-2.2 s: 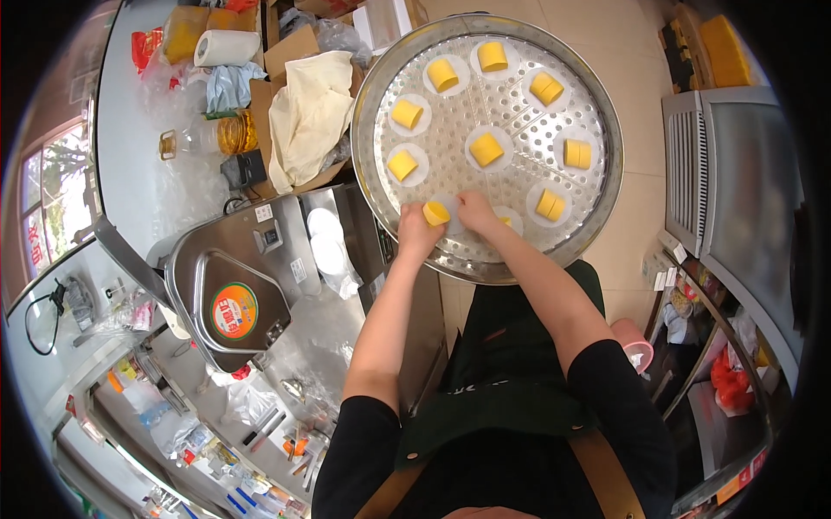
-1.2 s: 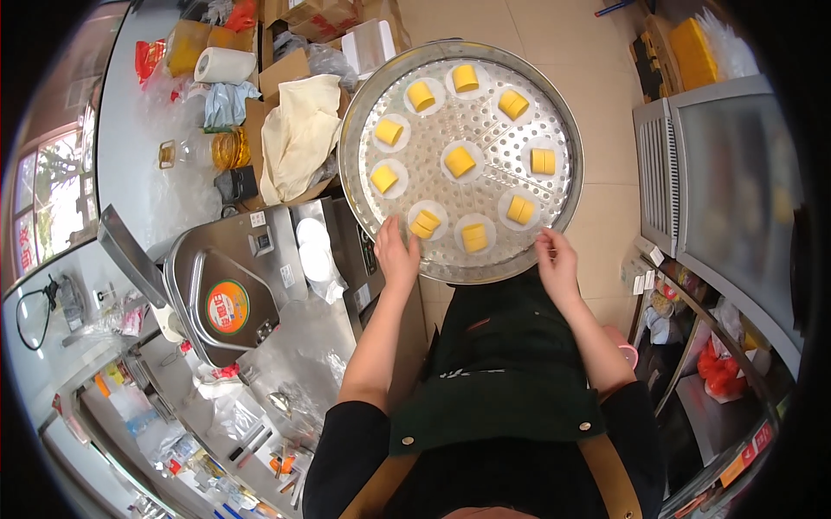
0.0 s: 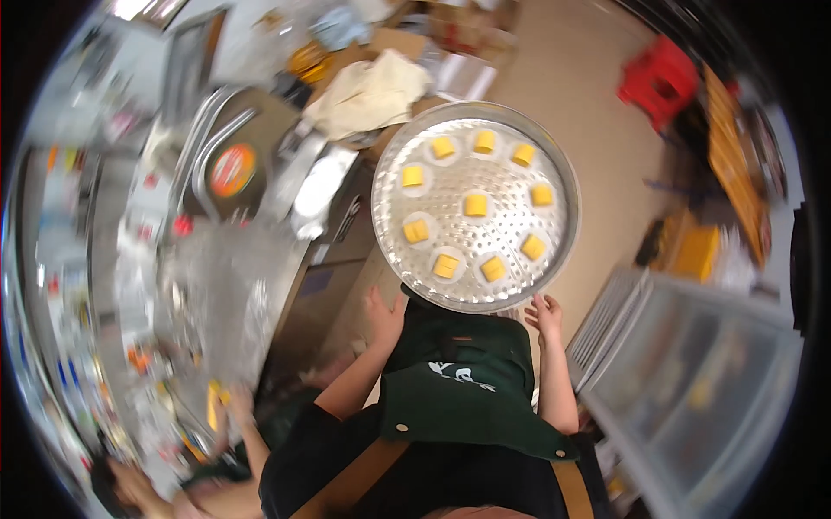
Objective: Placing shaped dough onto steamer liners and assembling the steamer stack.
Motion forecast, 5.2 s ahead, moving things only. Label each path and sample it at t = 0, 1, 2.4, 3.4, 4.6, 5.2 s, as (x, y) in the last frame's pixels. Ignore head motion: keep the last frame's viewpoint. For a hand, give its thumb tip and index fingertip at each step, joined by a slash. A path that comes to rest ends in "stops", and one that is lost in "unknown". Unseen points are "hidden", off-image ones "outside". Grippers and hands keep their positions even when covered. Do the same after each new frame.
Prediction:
steel steamer tray with yellow dough: (475, 208) (475, 208) (481, 209) (535, 190) (746, 130) (758, 135)
yellow shaped dough piece: (445, 266) (445, 266) (458, 274) (519, 230) (744, 104) (755, 115)
left hand: (400, 298)/(375, 285) (433, 333)/(425, 332) (409, 275)/(397, 274) (438, 276)/(434, 264) (709, 98)/(703, 98) (735, 104)/(733, 105)
right hand: (536, 295)/(544, 296) (543, 266)/(539, 270) (534, 276)/(534, 279) (590, 271)/(586, 272) (766, 193)/(759, 199) (779, 182)/(774, 186)

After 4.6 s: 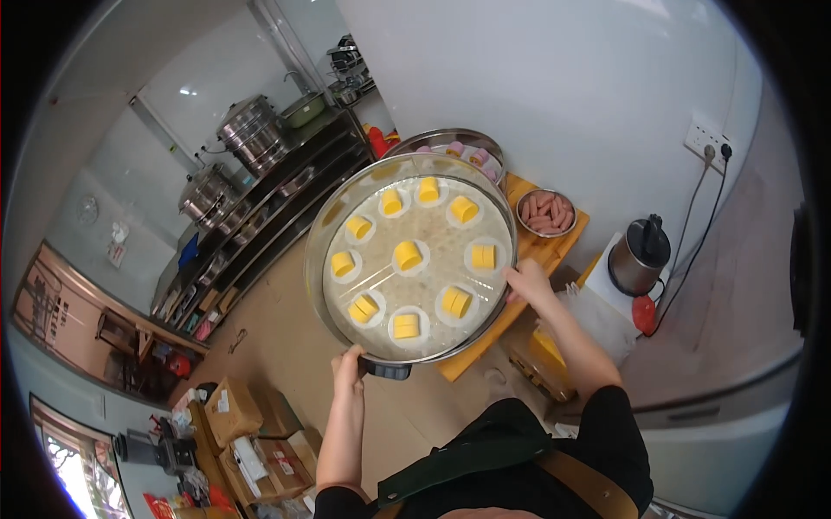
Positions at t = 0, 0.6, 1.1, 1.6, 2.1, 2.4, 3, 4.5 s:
steel steamer tray with yellow dough: (410, 257) (423, 179) (427, 178) (429, 175) (428, 177) (430, 177) (427, 176) (437, 171)
yellow shaped dough piece: (362, 309) (383, 214) (389, 209) (393, 206) (391, 208) (392, 209) (393, 208) (411, 198)
left hand: (360, 350)/(362, 349) (378, 227)/(380, 230) (386, 220)/(386, 226) (396, 211)/(396, 224) (393, 213)/(394, 225) (397, 210)/(396, 225) (398, 209)/(401, 221) (404, 395)/(405, 400)
right hand: (505, 271)/(510, 286) (488, 165)/(493, 178) (491, 162)/(498, 174) (492, 157)/(497, 173) (494, 161)/(496, 173) (495, 161)/(498, 174) (486, 169)/(492, 174) (508, 161)/(526, 164)

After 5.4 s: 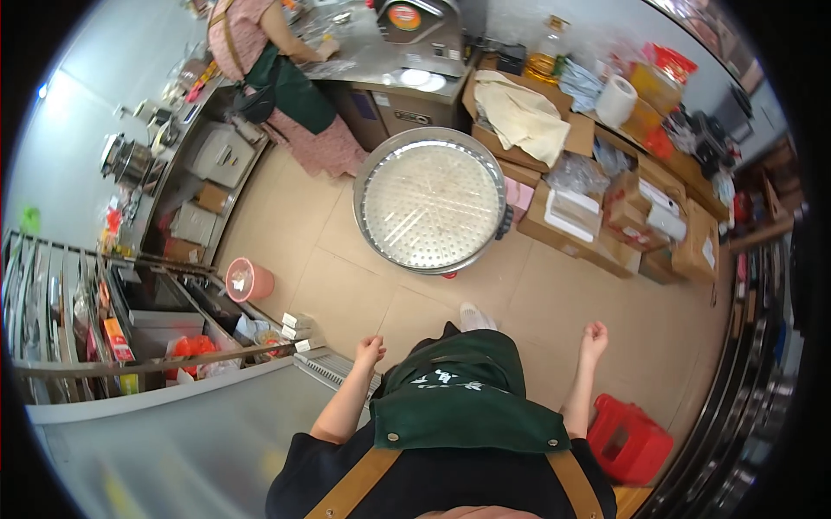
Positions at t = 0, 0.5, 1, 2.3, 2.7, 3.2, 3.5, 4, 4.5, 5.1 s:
round white paper liner: hidden hidden hidden (429, 195) (460, 191) (455, 176) stops
round white paper liner: hidden hidden hidden hidden hidden hidden hidden hidden (479, 217) (457, 252)
left hand: (380, 336)/(380, 338) (364, 357)/(366, 363) (299, 295)/(302, 302) (406, 198)/(409, 203) (442, 199)/(443, 201) (438, 181)/(439, 181) (435, 181)/(432, 178) (421, 213)/(419, 210) (414, 221)/(413, 218) (404, 226)/(404, 223)
right hand: (590, 326)/(598, 321) (494, 190)/(497, 188) (453, 102)/(465, 100) (438, 211)/(441, 211) (464, 211)/(466, 212) (478, 217)/(480, 218) (481, 217)/(483, 219) (482, 234)/(483, 238) (478, 238)/(478, 241) (453, 272)/(448, 273)

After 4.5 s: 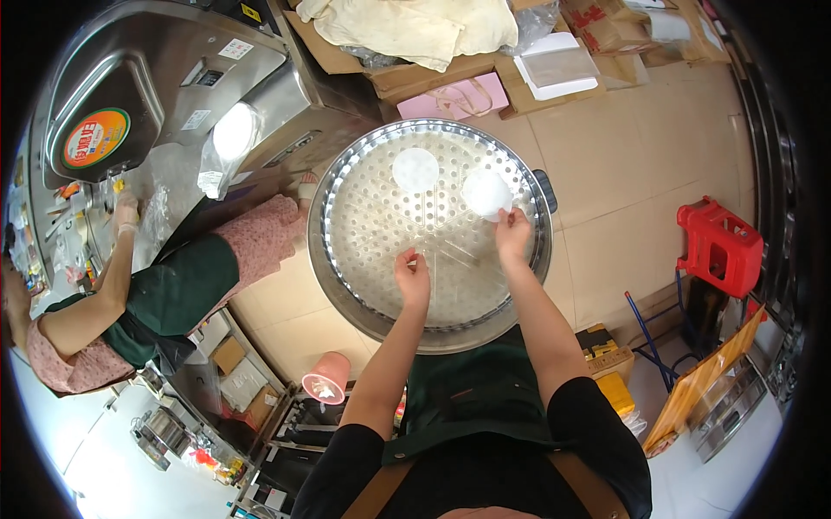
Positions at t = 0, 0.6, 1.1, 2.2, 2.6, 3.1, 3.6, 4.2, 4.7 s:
plastic bag of round paper liners: (232, 136) (232, 136) (232, 136) (256, 179) (409, 279) (438, 295) (444, 314) (446, 328) (459, 316)
round white paper liner: (490, 196) (498, 253) stops
left hand: (421, 257)/(414, 251) (417, 274)/(412, 268) (359, 251)/(358, 248) (253, 201)/(248, 194) (371, 300)/(353, 280) (380, 317)/(372, 319) (388, 320)/(397, 298) (412, 324)/(416, 311) (430, 313)/(429, 304)
right hand: (502, 209)/(503, 210) (505, 265)/(499, 266) (498, 261)/(498, 258) (425, 256)/(424, 252) (434, 270)/(426, 249) (461, 276)/(457, 252) (465, 296)/(456, 274) (467, 315)/(456, 293) (478, 309)/(469, 286)

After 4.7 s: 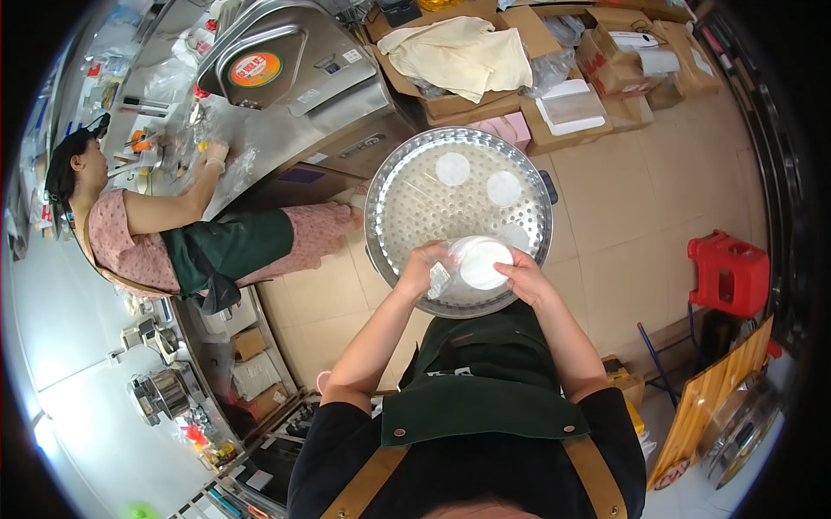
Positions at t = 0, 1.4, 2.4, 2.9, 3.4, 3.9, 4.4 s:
plastic bag of round paper liners: (479, 262) (512, 245) (497, 265) (499, 269) (494, 268) (484, 267) (485, 265)
left hand: (456, 263)/(456, 257) (471, 248)/(474, 245) (480, 266)/(484, 263) (481, 267)/(481, 268) (476, 264)/(477, 264) (463, 265)/(466, 265) (458, 262)/(460, 264)
right hand: (495, 264)/(488, 249) (530, 255)/(527, 242) (515, 265)/(508, 255) (517, 268)/(509, 257) (512, 267)/(505, 255) (502, 265)/(495, 256) (503, 262)/(499, 252)

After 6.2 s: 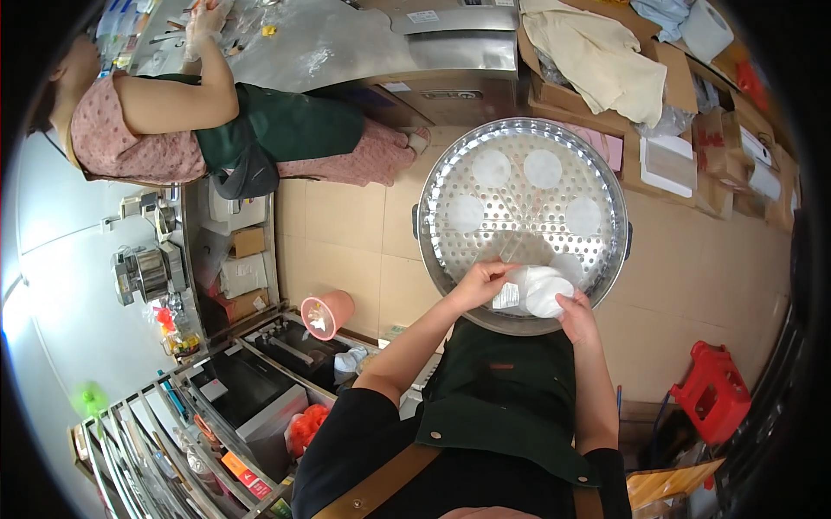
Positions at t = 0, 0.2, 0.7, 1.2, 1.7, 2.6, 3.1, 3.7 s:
plastic bag of round paper liners: (540, 291) (540, 289) (538, 294) (556, 296) (573, 310) (560, 319) (577, 319) (577, 328)
round white paper liner: hidden hidden hidden hidden hidden hidden (515, 248) (514, 229)
left hand: (503, 278)/(518, 268) (500, 277)/(512, 269) (509, 287)/(515, 276) (487, 276)/(484, 276) (479, 263)/(475, 261) (527, 308)/(541, 306) (503, 241)/(502, 242) (499, 216)/(492, 211)
right hand: (558, 294)/(556, 279) (557, 294)/(556, 278) (555, 298)/(552, 283) (573, 304)/(572, 290) (589, 317)/(590, 303) (574, 323)/(572, 309) (591, 328)/(592, 314) (592, 339)/(594, 324)

